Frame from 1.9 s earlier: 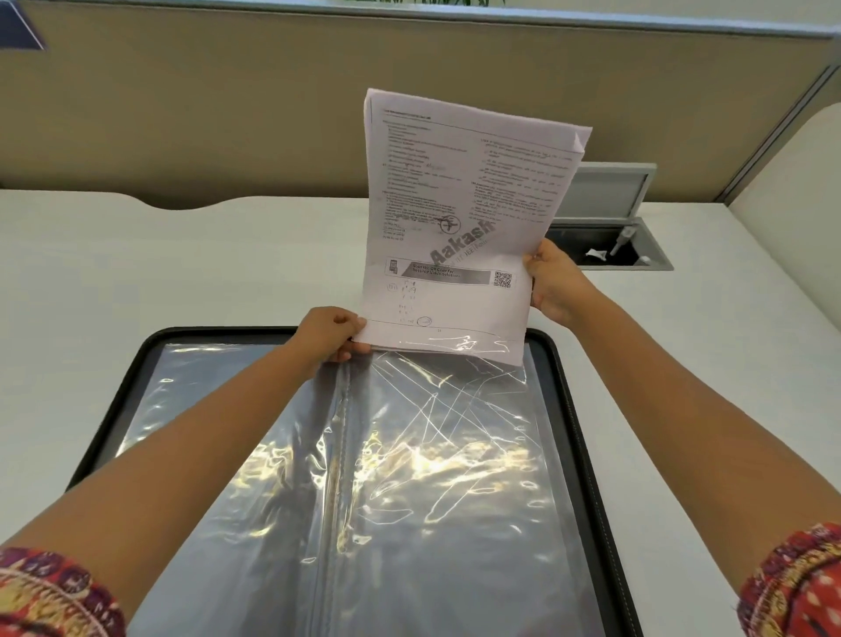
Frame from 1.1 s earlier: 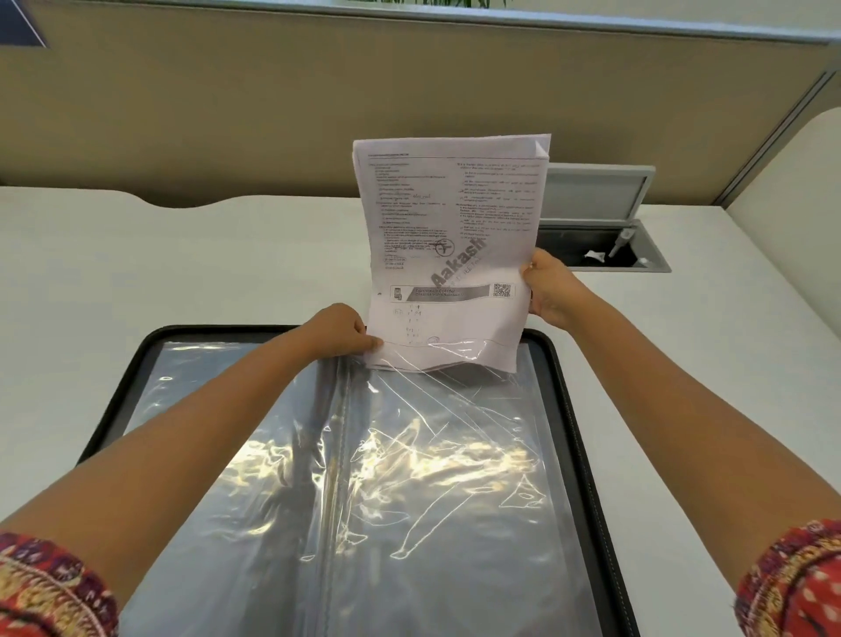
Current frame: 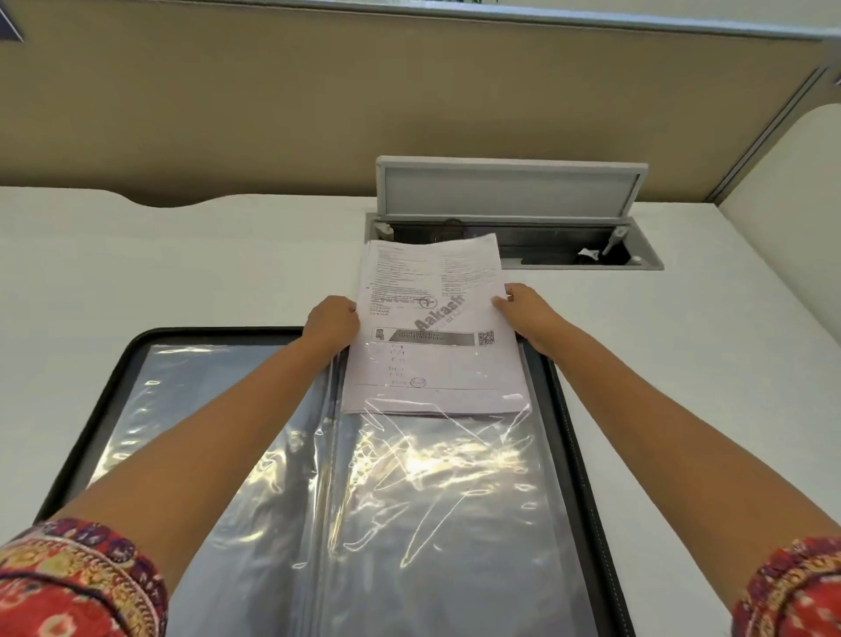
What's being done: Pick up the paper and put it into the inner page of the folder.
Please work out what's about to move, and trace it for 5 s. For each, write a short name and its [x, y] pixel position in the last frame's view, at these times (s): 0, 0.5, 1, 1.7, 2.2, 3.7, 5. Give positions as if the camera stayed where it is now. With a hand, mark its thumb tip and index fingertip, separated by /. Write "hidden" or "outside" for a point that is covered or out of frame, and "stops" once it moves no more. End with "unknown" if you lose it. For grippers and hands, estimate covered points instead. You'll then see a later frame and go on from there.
printed paper sheets: [434, 322] [432, 321] [432, 327] [431, 350] [435, 365] [432, 441] [433, 472]
left hand: [341, 317]/[354, 331] [339, 316]/[332, 292] [345, 300]/[359, 306] [331, 322]/[337, 311] [320, 354]/[311, 325] [317, 355]/[309, 328] [306, 329]/[296, 303]
right hand: [496, 296]/[492, 294] [513, 305]/[506, 315] [507, 310]/[496, 313] [494, 296]/[486, 293] [492, 316]/[487, 300] [465, 309]/[459, 316] [424, 320]/[427, 321]

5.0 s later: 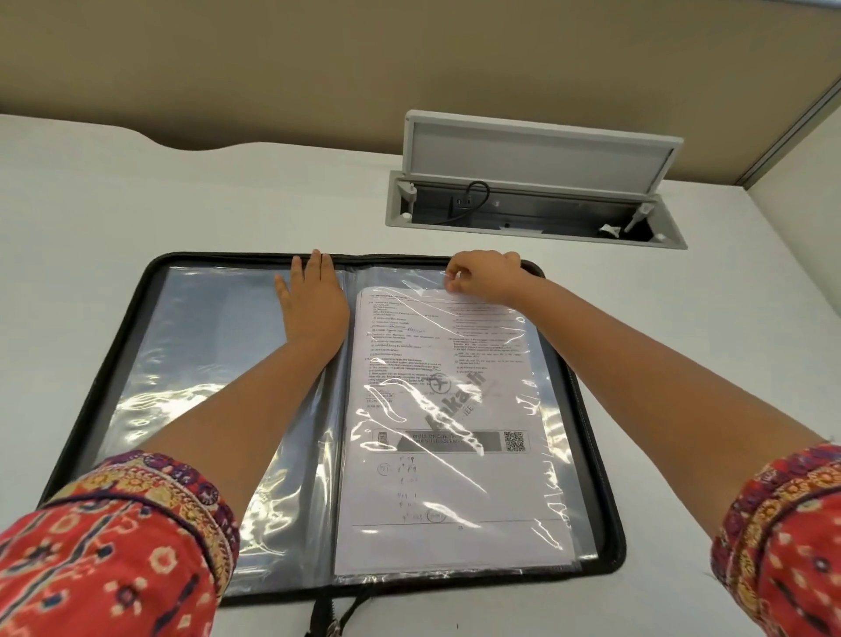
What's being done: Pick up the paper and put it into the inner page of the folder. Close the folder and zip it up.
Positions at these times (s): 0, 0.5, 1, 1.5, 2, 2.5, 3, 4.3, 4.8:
maroon and black zip folder: [338, 414] [338, 414] [338, 414] [338, 414] [338, 414] [338, 414] [327, 487] [488, 416] [498, 407]
left hand: [327, 280]/[318, 254] [329, 277]/[318, 253] [326, 278]/[326, 262] [304, 325]/[304, 316] [183, 402]/[177, 394] [111, 391]/[59, 416] [20, 306]/[54, 296] [402, 468]/[378, 392] [339, 449]/[360, 431]
right hand: [445, 279]/[447, 280] [452, 275]/[450, 275] [474, 334]/[494, 301] [479, 398]/[504, 354] [489, 393]/[507, 358] [511, 391]/[517, 362] [533, 391]/[515, 377] [589, 423]/[583, 418] [416, 548]/[424, 547]

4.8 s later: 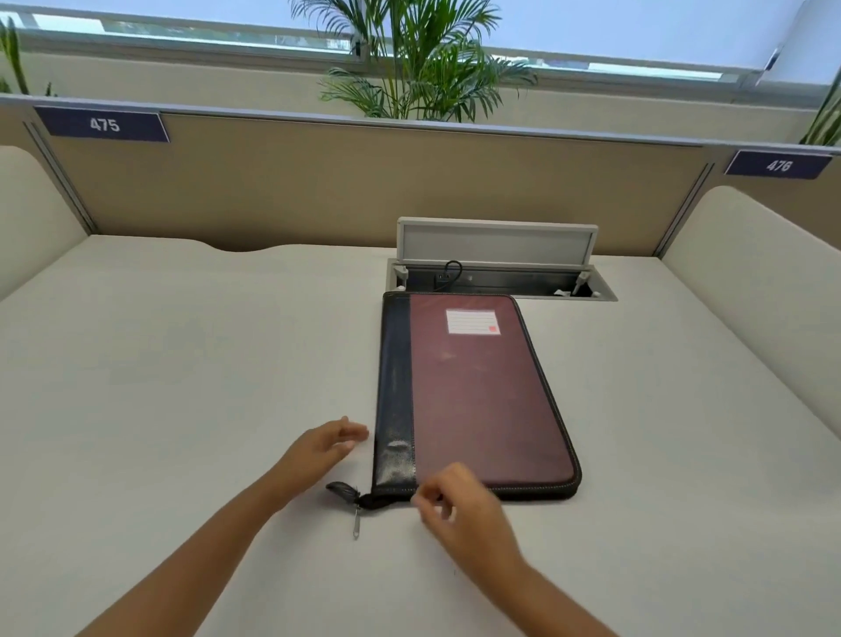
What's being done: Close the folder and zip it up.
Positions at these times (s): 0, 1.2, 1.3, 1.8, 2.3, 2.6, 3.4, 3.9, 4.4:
maroon and black zip folder: [467, 390] [463, 390] [465, 389] [464, 389] [465, 391] [466, 391] [448, 380] [442, 400] [438, 403]
left hand: [355, 443]/[370, 431] [349, 493]/[357, 463] [350, 492]/[358, 462] [347, 494]/[357, 464] [346, 495]/[356, 467] [348, 494]/[357, 466] [376, 439]/[368, 407] [351, 475]/[349, 440] [347, 471]/[349, 448]
right hand: [416, 498]/[422, 499] [408, 520]/[421, 531] [420, 514]/[434, 527] [495, 516]/[512, 529] [577, 505]/[587, 518] [575, 477]/[586, 492] [553, 459]/[560, 470] [548, 487]/[546, 487] [531, 421]/[527, 423]

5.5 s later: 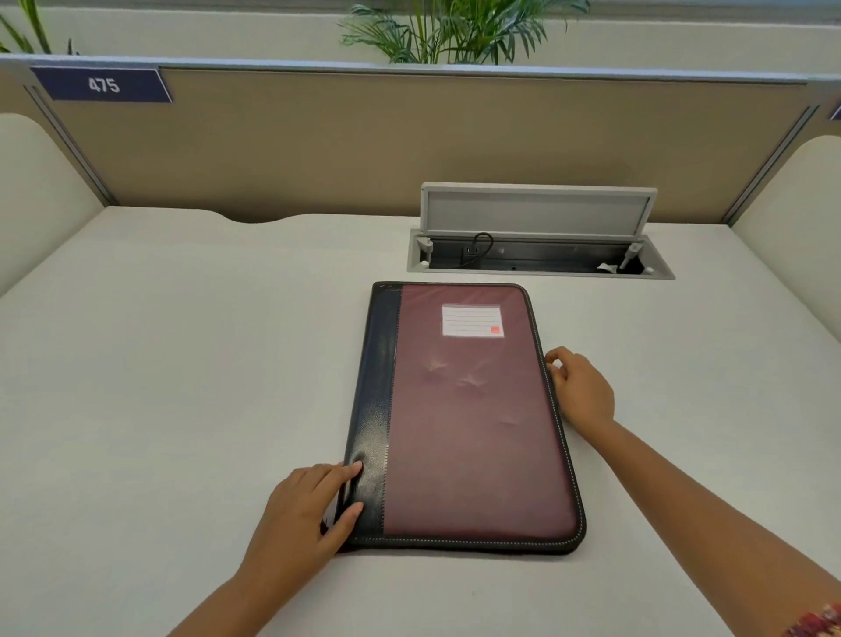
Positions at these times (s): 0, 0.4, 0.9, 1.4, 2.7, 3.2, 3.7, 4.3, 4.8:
maroon and black zip folder: [457, 406] [450, 427] [441, 439] [447, 436] [444, 435] [445, 434] [447, 438] [450, 434] [451, 415]
left hand: [362, 501]/[363, 469] [371, 451]/[346, 451] [399, 395]/[366, 355] [403, 393]/[375, 354] [390, 388]/[370, 354] [390, 390]/[370, 355] [392, 392]/[371, 356] [390, 396]/[370, 356] [399, 393]/[378, 358]
right hand: [556, 361]/[547, 363] [551, 381]/[542, 381] [546, 384]/[539, 384] [589, 327]/[577, 323] [543, 367]/[533, 359] [532, 384]/[525, 349] [546, 374]/[542, 377] [528, 300]/[526, 301] [424, 288]/[425, 286]

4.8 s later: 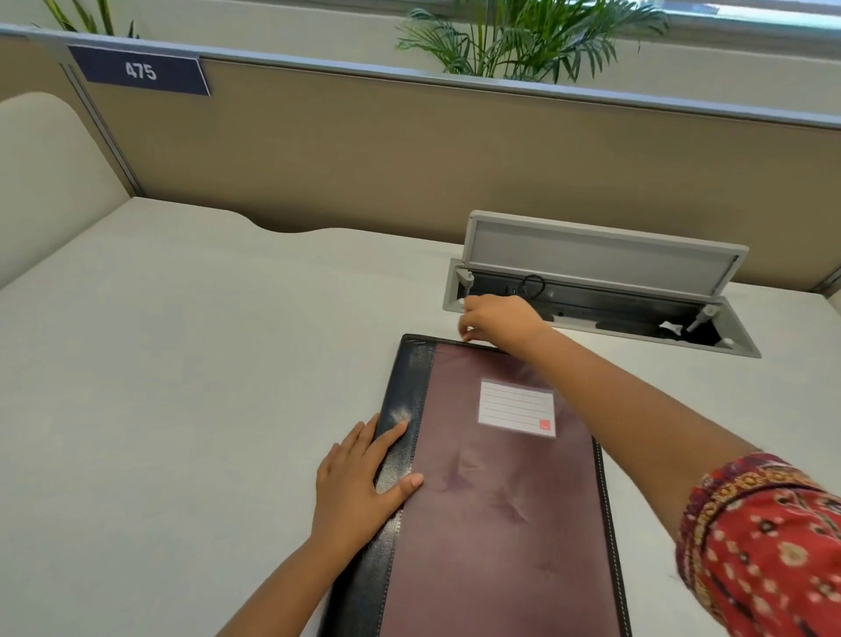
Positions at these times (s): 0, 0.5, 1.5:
maroon and black zip folder: [480, 496] [479, 498] [478, 522]
left hand: [423, 469]/[402, 417] [419, 469]/[399, 416] [377, 484]/[363, 433]
right hand: [463, 333]/[463, 329] [429, 325]/[420, 308] [621, 558]/[626, 508]

